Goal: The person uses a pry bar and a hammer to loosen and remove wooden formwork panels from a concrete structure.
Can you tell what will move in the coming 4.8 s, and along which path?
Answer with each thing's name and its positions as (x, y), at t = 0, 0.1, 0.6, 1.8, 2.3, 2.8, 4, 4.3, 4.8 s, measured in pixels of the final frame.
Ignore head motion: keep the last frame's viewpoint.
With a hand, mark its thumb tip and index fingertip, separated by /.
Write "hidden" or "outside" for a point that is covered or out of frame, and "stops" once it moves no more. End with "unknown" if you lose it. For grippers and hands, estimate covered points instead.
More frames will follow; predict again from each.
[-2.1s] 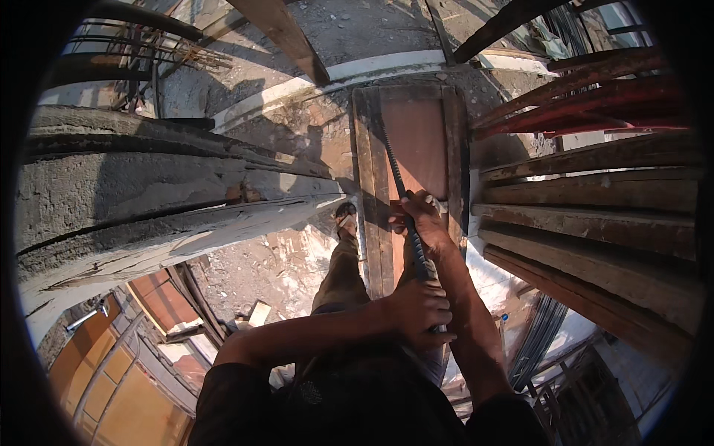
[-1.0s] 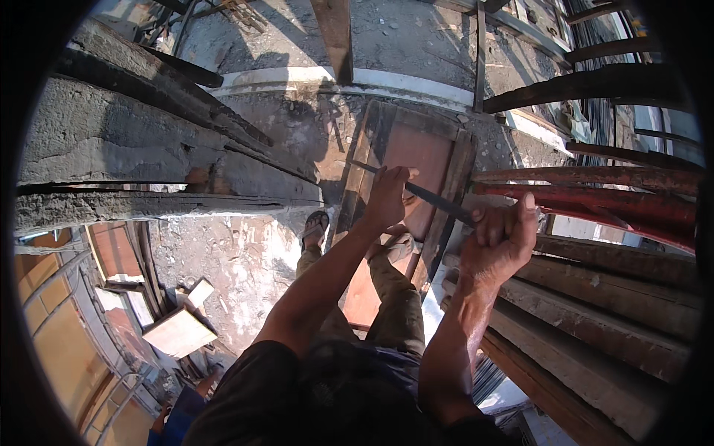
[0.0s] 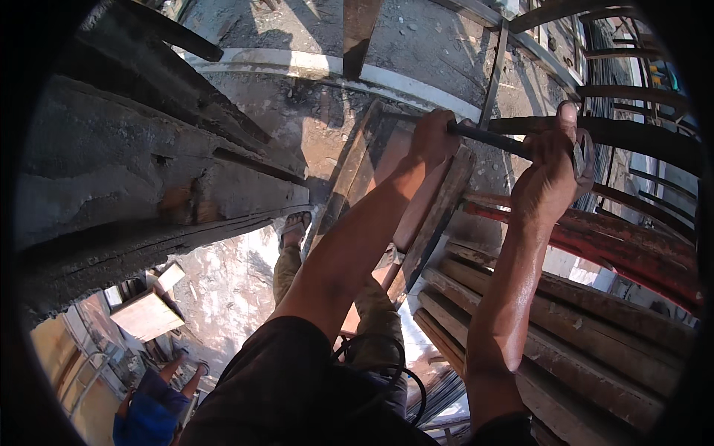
dark ribbed steel pry bar: (474, 134) (460, 145) (458, 109) (534, 104) (467, 210) (578, 126) (549, 130) (457, 134) (551, 158)
left hand: (457, 122)/(445, 126) (454, 125)/(443, 131) (443, 129)/(431, 101) (534, 102)/(514, 106) (461, 218)/(469, 200) (593, 119)/(556, 132) (562, 144)/(554, 134) (447, 134)/(437, 130) (558, 153)/(538, 156)
right hand: (552, 106)/(552, 136) (578, 146)/(558, 173) (543, 62)/(535, 71) unknown

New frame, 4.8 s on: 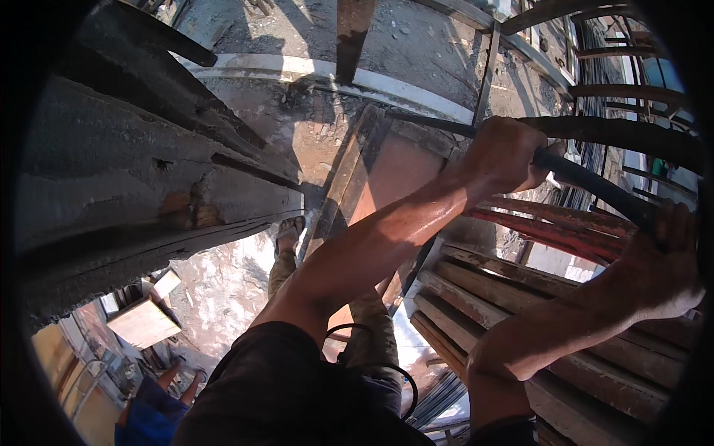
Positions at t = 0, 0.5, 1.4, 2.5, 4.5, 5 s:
dark ribbed steel pry bar: (541, 159) (462, 175) (429, 101) (464, 130) (474, 170) (492, 150)
left hand: (549, 154)/(529, 158) (442, 194)/(436, 160) (454, 120)/(443, 96) (444, 134)/(432, 101) (391, 228)/(388, 221) (480, 146)/(480, 122)
right hand: (698, 235)/(690, 209) (562, 230)/(552, 242) (643, 82)/(610, 69) (566, 134)/(549, 151) (533, 199)/(536, 199) (576, 173)/(566, 182)

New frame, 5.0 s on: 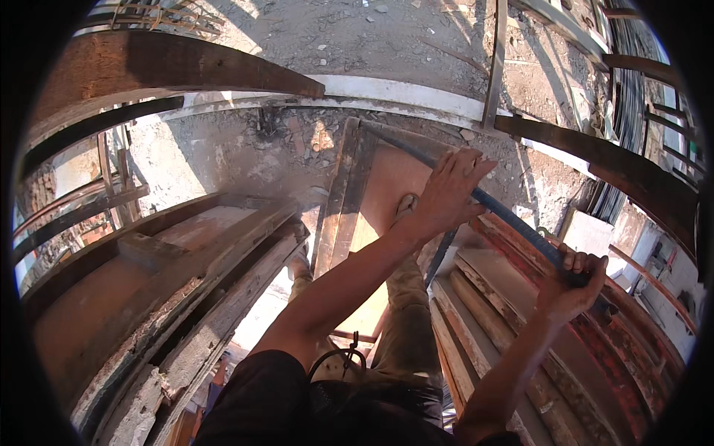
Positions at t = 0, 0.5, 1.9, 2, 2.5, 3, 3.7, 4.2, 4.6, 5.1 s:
dark ribbed steel pry bar: (496, 207) (552, 242) (548, 184) (400, 148) (460, 229) (432, 297) (475, 221) (489, 194) (447, 249) outside
left hand: (483, 196)/(484, 162) (575, 226)/(535, 216) (541, 162)/(509, 156) (444, 151)/(412, 126) (457, 218)/(448, 177) (483, 235)/(445, 251) (403, 260)/(392, 235) (427, 254)/(420, 228) (411, 265)/(399, 227) (359, 362)/(371, 350)

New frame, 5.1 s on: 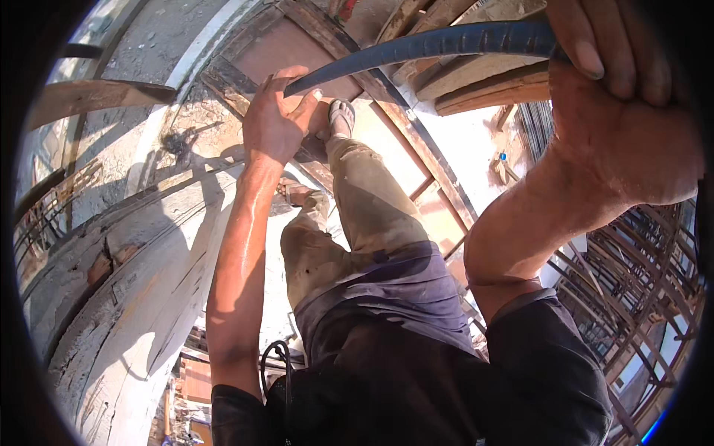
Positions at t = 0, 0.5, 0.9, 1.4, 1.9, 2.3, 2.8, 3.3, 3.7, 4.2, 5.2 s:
dark ribbed steel pry bar: (390, 51) (508, 295) (477, 355) (448, 340) (452, 331) (448, 326) (467, 310) (451, 304) (448, 297) (432, 296) (429, 296)
left hand: (316, 96)/(301, 74) (329, 258)/(329, 240) (403, 302)/(408, 288) (435, 337)/(439, 328) (441, 326)/(429, 316) (436, 320)/(427, 310) (451, 314)/(445, 308) (438, 298)/(429, 295) (433, 293)/(422, 292) (436, 296)/(428, 296) (426, 301)/(426, 300)

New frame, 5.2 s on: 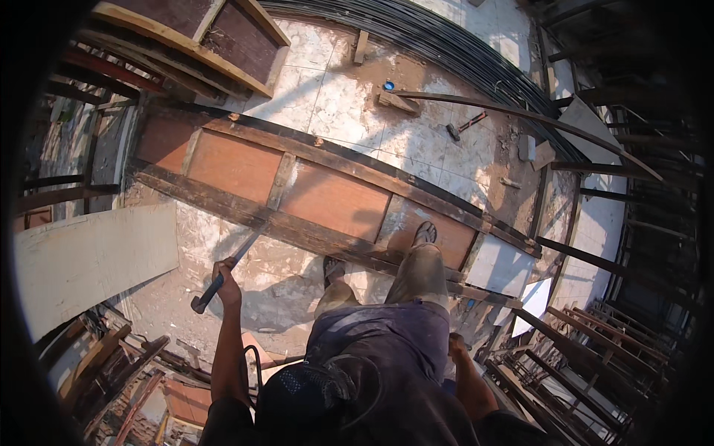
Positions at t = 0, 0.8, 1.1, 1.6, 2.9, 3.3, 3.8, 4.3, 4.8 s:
dark ribbed steel pry bar: (234, 259) (259, 261) (265, 263) (251, 243) (233, 236) (227, 252) (226, 249) (230, 257) (236, 263)
hammer with orange and black handle: (465, 125) (465, 125) (467, 129) (456, 132) (253, 236) (278, 197) (263, 211) (303, 251) (227, 289)
left hand: (223, 262)/(232, 265) (240, 301)/(241, 298) (252, 293)/(258, 289) (227, 250)/(238, 253) (213, 223)/(220, 224) (211, 226)/(223, 226) (206, 231)/(211, 228) (213, 241)/(216, 237) (214, 250)/(224, 246)
right hand: (445, 333)/(444, 336) (474, 143)/(470, 133) (469, 137)/(465, 128) (460, 139)/(463, 136) (258, 266)/(276, 248) (178, 340)/(220, 312) (156, 420)/(191, 389) (181, 397)/(223, 378) (249, 333)/(271, 320)

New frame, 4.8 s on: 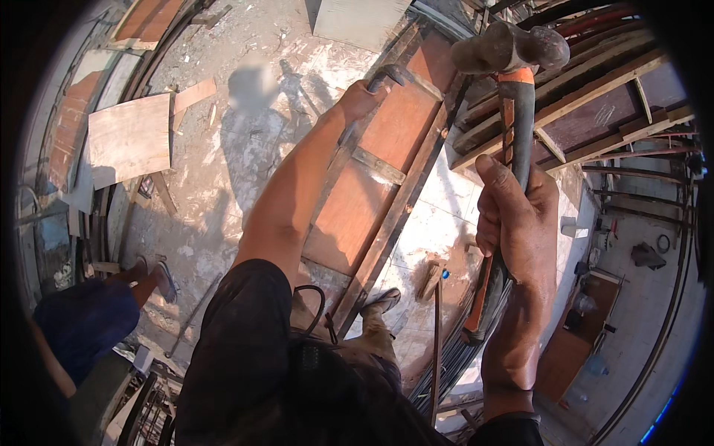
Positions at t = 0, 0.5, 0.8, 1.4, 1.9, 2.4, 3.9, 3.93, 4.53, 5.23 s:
dark ribbed steel pry bar: (358, 106) (370, 109) (369, 104) (389, 131) (430, 215) (428, 205) (432, 183) (433, 190) (395, 237) (397, 180)
hammer with orange and black handle: (514, 151) (468, 156) (593, 186) (466, 317) (466, 331) (476, 349) (486, 330) (484, 333) (441, 365) (428, 313)
left hand: (387, 90)/(381, 99) (390, 88)/(382, 97) (393, 92)/(385, 100) (431, 131)/(413, 135) (459, 246)/(450, 245) (456, 225)/(441, 224) (467, 213)/(467, 210) (467, 221)/(467, 219) (414, 285)/(415, 283) (464, 206)/(462, 202)
right hand: (501, 158)/(506, 192) (442, 148)/(451, 174) (573, 74)/(564, 118) (458, 313)/(459, 320) (457, 328)/(458, 334) (467, 343)/(467, 349) (480, 324)/(481, 332) (478, 329)/(479, 336) (432, 363)/(435, 368) (416, 309)/(421, 315)

